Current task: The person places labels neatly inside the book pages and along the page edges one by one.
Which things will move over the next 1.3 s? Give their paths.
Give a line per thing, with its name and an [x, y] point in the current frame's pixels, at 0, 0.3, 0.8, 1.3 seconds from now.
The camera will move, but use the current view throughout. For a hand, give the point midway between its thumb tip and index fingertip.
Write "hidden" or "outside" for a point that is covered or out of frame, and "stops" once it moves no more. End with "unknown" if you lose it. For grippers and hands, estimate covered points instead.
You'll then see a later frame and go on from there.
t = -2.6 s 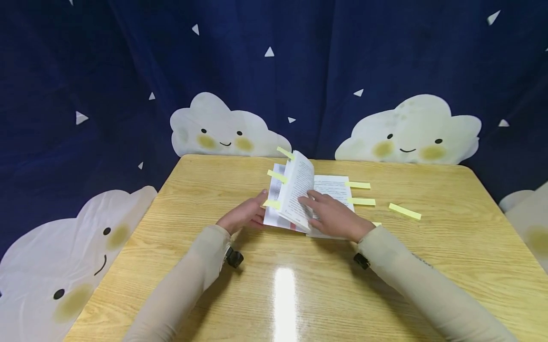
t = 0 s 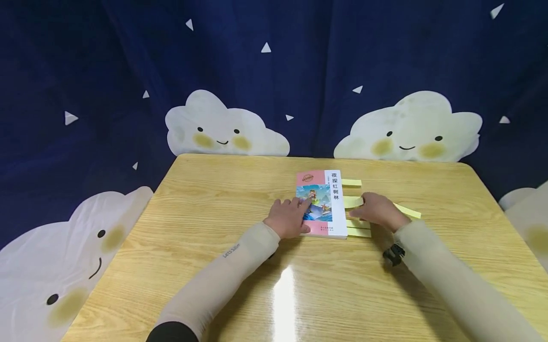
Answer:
right hand: [357, 212] [343, 208] [325, 220] [325, 220]

